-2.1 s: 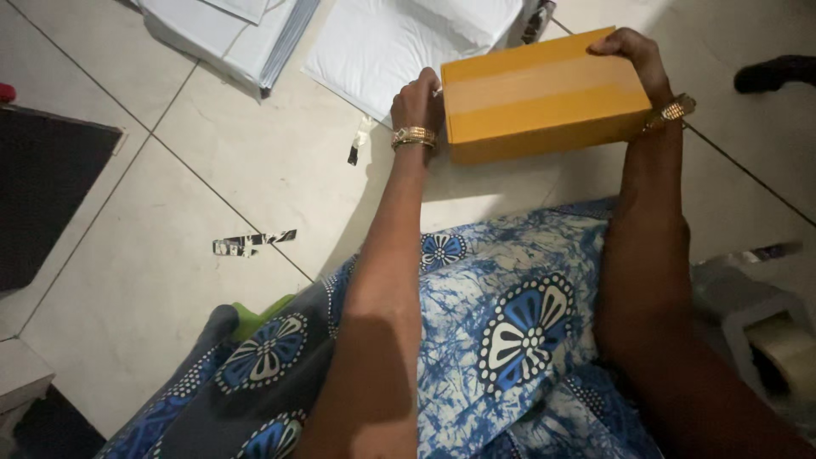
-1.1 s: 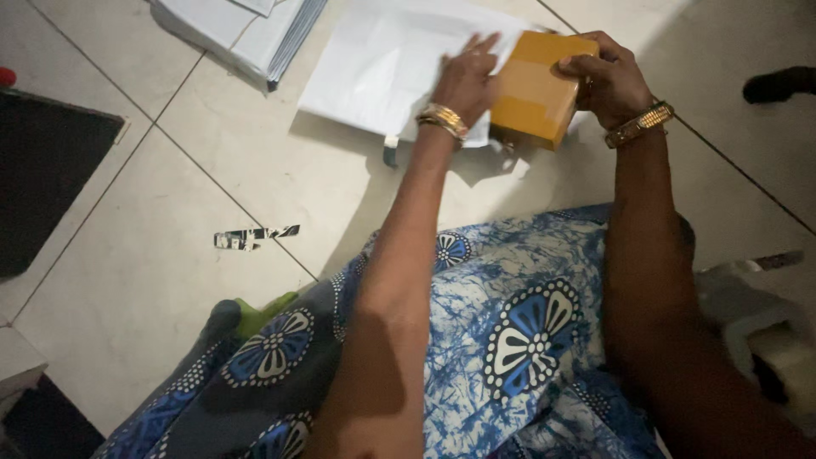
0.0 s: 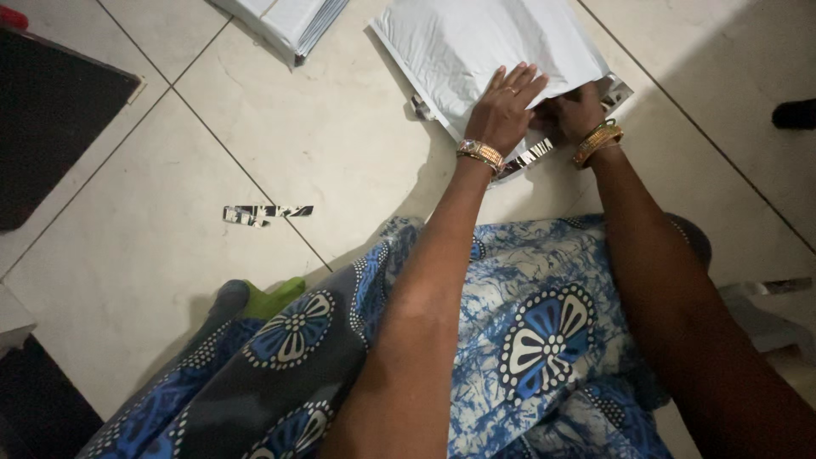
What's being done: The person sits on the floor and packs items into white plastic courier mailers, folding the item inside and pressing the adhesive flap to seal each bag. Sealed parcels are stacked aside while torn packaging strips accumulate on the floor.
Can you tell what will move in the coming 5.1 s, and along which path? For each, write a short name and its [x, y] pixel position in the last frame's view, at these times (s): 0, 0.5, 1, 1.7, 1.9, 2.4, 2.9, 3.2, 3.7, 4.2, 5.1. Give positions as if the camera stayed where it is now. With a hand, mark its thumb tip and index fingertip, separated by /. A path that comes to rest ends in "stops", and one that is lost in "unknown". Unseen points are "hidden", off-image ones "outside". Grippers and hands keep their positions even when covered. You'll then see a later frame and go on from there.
white plastic courier mailer: [491, 57] [490, 58] [497, 53] [496, 63] [498, 65] [508, 64] [502, 53] [508, 54] [506, 48] [513, 37] [519, 29]
looped silver-white liner strip: [418, 106] [418, 106] [418, 106] [418, 106] [418, 106] [418, 106] [418, 106] [418, 106] [418, 106] [418, 106] [434, 57]
left hand: [529, 106]/[547, 71] [548, 86]/[562, 44] [551, 74]/[569, 43] [541, 98]/[566, 60] [544, 95]/[568, 65] [531, 93]/[564, 62] [424, 98]/[466, 66] [432, 94]/[480, 78] [453, 93]/[461, 86] [462, 62]/[448, 75] [428, 49]/[414, 55]
right hand: [545, 88]/[545, 61] [529, 84]/[558, 55] [524, 96]/[551, 67] [554, 66]/[551, 56] [557, 67]/[556, 57] [548, 76]/[548, 59] [623, 50]/[623, 19] [596, 75]/[558, 59] [571, 83]/[561, 72] [572, 48]/[586, 49] [602, 8]/[602, 23]

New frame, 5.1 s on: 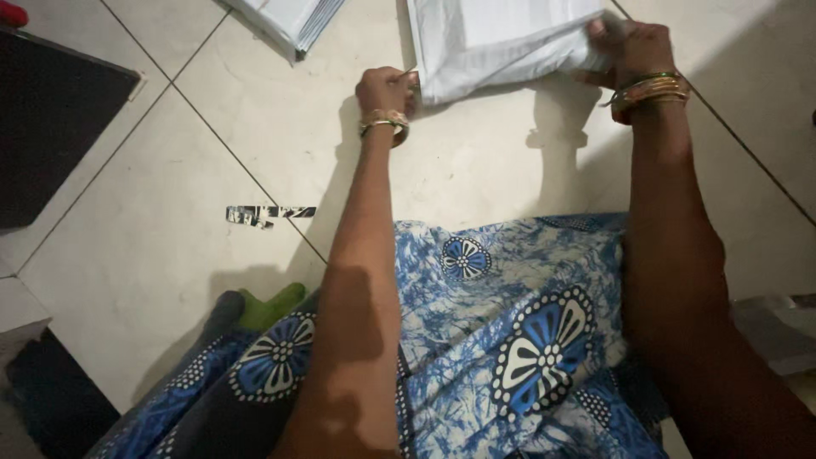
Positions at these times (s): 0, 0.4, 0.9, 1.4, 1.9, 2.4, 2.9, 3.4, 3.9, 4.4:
white plastic courier mailer: [507, 41] [501, 52] [503, 67] [496, 67] [489, 62] [485, 77] [486, 82] [500, 83] [520, 93] [522, 102]
looped silver-white liner strip: [412, 77] [227, 110] [212, 116] stops
long silver-white liner strip: [491, 180] [491, 180] [491, 180] [491, 180] [491, 180] [487, 119] [481, 127] [309, 187] [319, 148] [331, 104]
left hand: [416, 60]/[403, 65] [222, 144]/[129, 161] [436, 112]/[428, 122] [417, 110]/[413, 113] [485, 77]/[483, 74] [558, 114]/[572, 100] [556, 126]/[553, 125] [256, 211]/[240, 207] [319, 123]/[323, 119] [329, 98]/[327, 104]
right hand: [592, 22]/[592, 37] [584, 39]/[582, 45] [603, 93]/[587, 85] [578, 81]/[591, 73] [579, 95]/[586, 81] [583, 93]/[592, 82] [572, 113]/[591, 97] [584, 115]/[607, 86] [618, 120]/[641, 106] [648, 91]/[648, 96]

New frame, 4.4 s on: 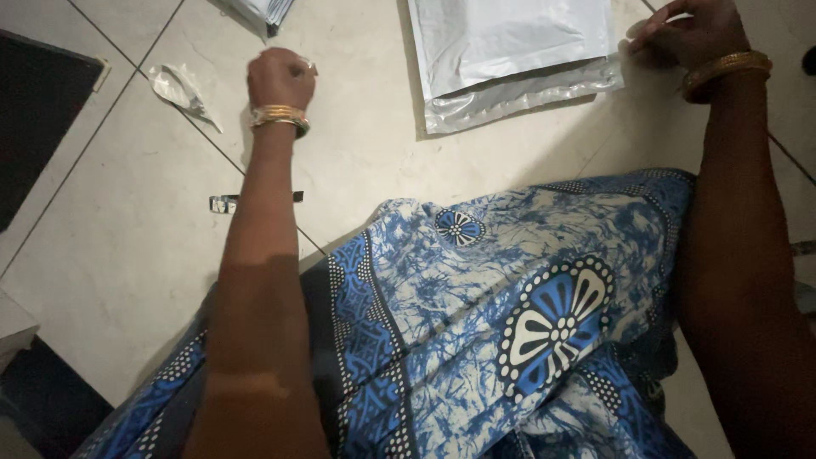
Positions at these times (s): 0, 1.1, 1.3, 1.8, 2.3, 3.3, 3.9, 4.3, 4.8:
white plastic courier mailer: [514, 54] [502, 36] [500, 43] [503, 24] [496, 22] [499, 18] [501, 45] [501, 55] [500, 63]
long silver-white liner strip: [307, 68] [262, 73] stops
left hand: [304, 64]/[303, 71] [430, 72]/[476, 60] [437, 90]/[471, 76] [421, 90]/[443, 66] [419, 98]/[433, 79] [469, 41]/[489, 39] [423, 67]/[445, 60] [409, 96]/[429, 78] [432, 78]/[407, 71]
right hand: [649, 28]/[650, 34] [615, 55]/[565, 37] [607, 63]/[557, 51] [583, 38]/[581, 25] [580, 51]/[571, 38] [528, 52]/[527, 50] [551, 111]/[555, 95] [631, 68]/[616, 58] [538, 135]/[543, 102]

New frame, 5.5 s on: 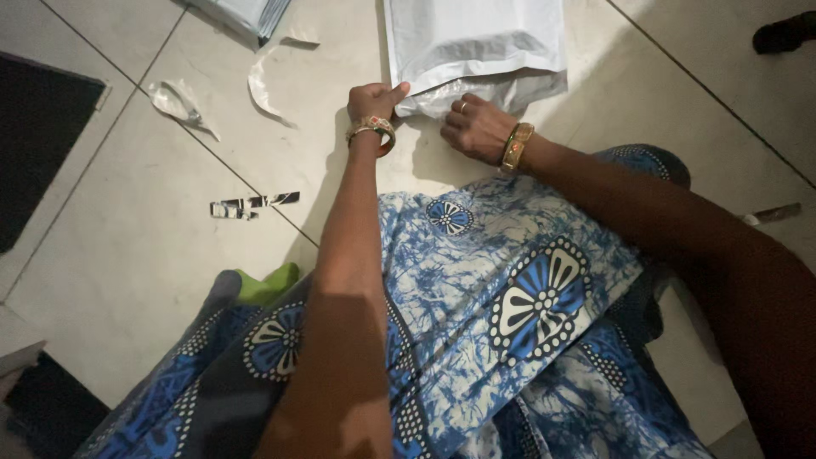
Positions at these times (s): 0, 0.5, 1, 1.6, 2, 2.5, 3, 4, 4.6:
white plastic courier mailer: [476, 54] [485, 54] [484, 57] [483, 57] [487, 52] [484, 55] [486, 46] [483, 30] [485, 36]
left hand: [413, 82]/[402, 99] [426, 95]/[409, 109] [426, 93]/[412, 109] [385, 101]/[375, 95] [402, 95]/[439, 67] [426, 100]/[456, 79] [432, 113]/[447, 95] [430, 74]/[419, 79] [429, 74]/[405, 109]
right hand: [446, 132]/[449, 128] [437, 120]/[438, 115] [440, 133]/[433, 125] [508, 178]/[496, 168] [591, 53]/[572, 27] [581, 69]/[539, 53] [561, 53]/[544, 53] [578, 18]/[568, 22] [568, 22]/[576, 42]

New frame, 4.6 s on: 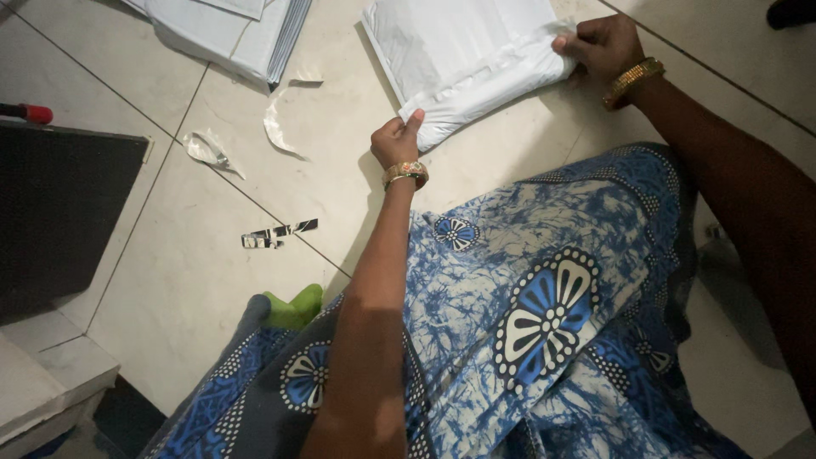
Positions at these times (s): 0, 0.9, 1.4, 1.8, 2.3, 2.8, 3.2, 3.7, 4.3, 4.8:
white plastic courier mailer: [467, 61] [458, 56] [458, 52] [459, 54] [462, 43] [460, 45] [464, 53] [463, 52] [462, 49] [461, 42]
left hand: [421, 101]/[403, 135] [420, 92]/[406, 106] [410, 76]/[408, 108] [484, 101]/[471, 67] [474, 87]/[416, 57] [413, 75]/[410, 109] [395, 75]/[414, 118] [397, 72]/[414, 113] [507, 77]/[465, 36] [436, 64]/[392, 80]
right hand: [546, 37]/[559, 53] [527, 30]/[543, 34] outside/[560, 27] [483, 100]/[471, 85] [490, 49]/outside [526, 8]/[538, 33] outside/[555, 36] outside/[551, 31] [469, 78]/[470, 21] [536, 14]/[551, 4]

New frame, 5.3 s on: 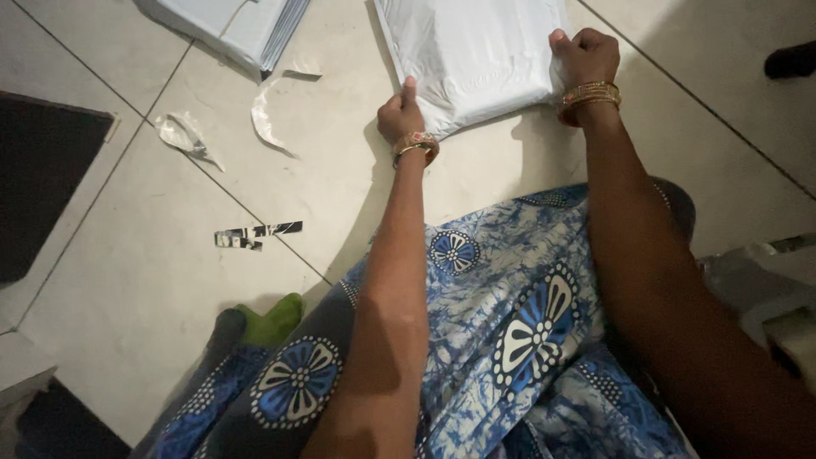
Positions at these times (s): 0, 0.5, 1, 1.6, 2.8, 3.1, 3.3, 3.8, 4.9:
left hand: [413, 65]/[415, 101] [407, 74]/[409, 88] [402, 70]/[405, 87] [467, 92]/[461, 70] [421, 61]/[407, 80] [420, 53]/[408, 104] [389, 55]/[412, 100] [402, 58]/[408, 97] [437, 59]/[396, 37]
right hand: [548, 22]/[567, 54] [546, 27]/[558, 55] [557, 27]/[560, 49] [492, 81]/[489, 75] [549, 21]/[560, 27] [547, 27]/[564, 56] [566, 13]/[568, 55] [544, 22]/[559, 57] [555, 12]/[571, 1]

